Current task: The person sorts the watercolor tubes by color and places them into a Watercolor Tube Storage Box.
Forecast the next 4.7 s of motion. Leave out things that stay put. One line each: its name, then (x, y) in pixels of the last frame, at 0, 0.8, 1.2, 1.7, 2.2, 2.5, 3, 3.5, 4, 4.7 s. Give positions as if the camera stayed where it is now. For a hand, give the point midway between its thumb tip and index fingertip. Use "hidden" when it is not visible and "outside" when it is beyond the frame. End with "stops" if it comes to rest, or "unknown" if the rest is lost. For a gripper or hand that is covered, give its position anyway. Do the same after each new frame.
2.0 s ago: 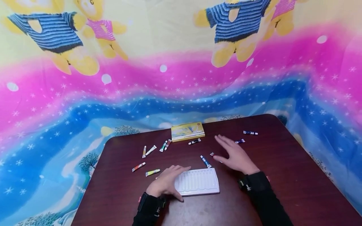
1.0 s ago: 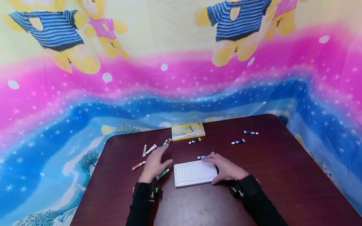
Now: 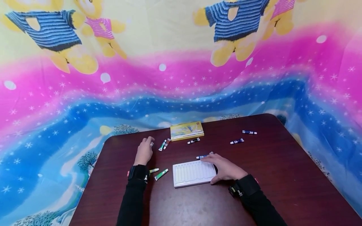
white paint tube: (152, 144) (166, 146) (166, 144) (163, 145) (154, 147) (155, 146) (150, 145) (161, 147) (172, 157) (175, 168)
left hand: (153, 144) (168, 146) (166, 145) (158, 141) (153, 139) (153, 138) (146, 137) (163, 143) (175, 157) (177, 168)

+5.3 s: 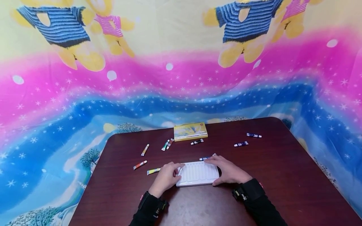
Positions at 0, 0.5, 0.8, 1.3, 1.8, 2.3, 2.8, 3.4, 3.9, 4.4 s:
left hand: (183, 172) (182, 171) (182, 170) (182, 171) (182, 171) (181, 171) (181, 171) (180, 171) (181, 172) (169, 166)

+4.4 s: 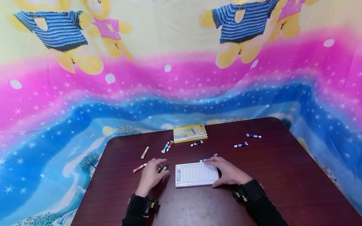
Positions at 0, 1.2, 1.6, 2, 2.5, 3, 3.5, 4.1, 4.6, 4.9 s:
lemon yellow paint tube: hidden (157, 168) (162, 161) (174, 159) (179, 165) (181, 170) (181, 172) stops
left hand: (168, 168) (157, 169) (165, 157) (176, 159) (181, 165) (183, 170) (184, 172) stops

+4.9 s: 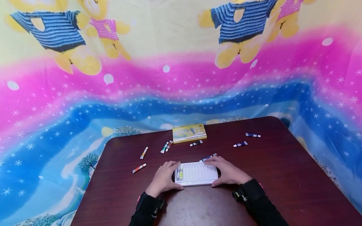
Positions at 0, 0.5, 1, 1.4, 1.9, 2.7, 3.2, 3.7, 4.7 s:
ochre paint tube: (144, 153) (144, 153) (144, 153) (145, 152) (150, 154) (168, 149) (172, 152) (184, 168) (184, 172)
left hand: (182, 175) (175, 168) (160, 157) (149, 157) (151, 158) (170, 149) (175, 153) (186, 168) (186, 172)

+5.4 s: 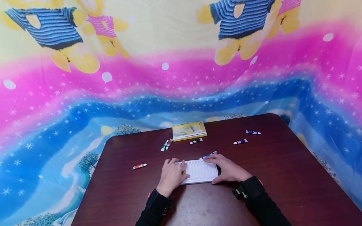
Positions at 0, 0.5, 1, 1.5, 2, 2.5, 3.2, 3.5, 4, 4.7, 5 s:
orange-red paint tube: (140, 166) (140, 166) (140, 166) (140, 166) (140, 166) (142, 164) (151, 151) (155, 151) (151, 150) (149, 150) (148, 147)
left hand: (189, 171) (186, 172) (185, 173) (185, 173) (174, 163) (139, 167) (154, 150) (157, 151) (154, 149) stops

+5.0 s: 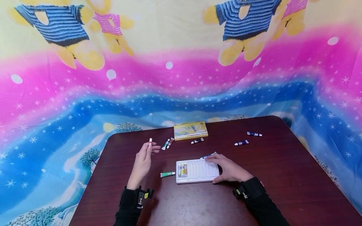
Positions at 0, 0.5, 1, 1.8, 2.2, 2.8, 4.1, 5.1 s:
orange-red paint tube: (150, 144) (150, 149) (164, 155) (168, 157) (182, 163) (188, 168) (189, 170) (189, 170)
left hand: (154, 145) (151, 140) (167, 152) (172, 156) (185, 162) (192, 168) (192, 172) (190, 173)
right hand: (209, 171) (209, 171) (209, 171) (209, 171) (209, 171) (209, 171) (209, 171) (227, 159)

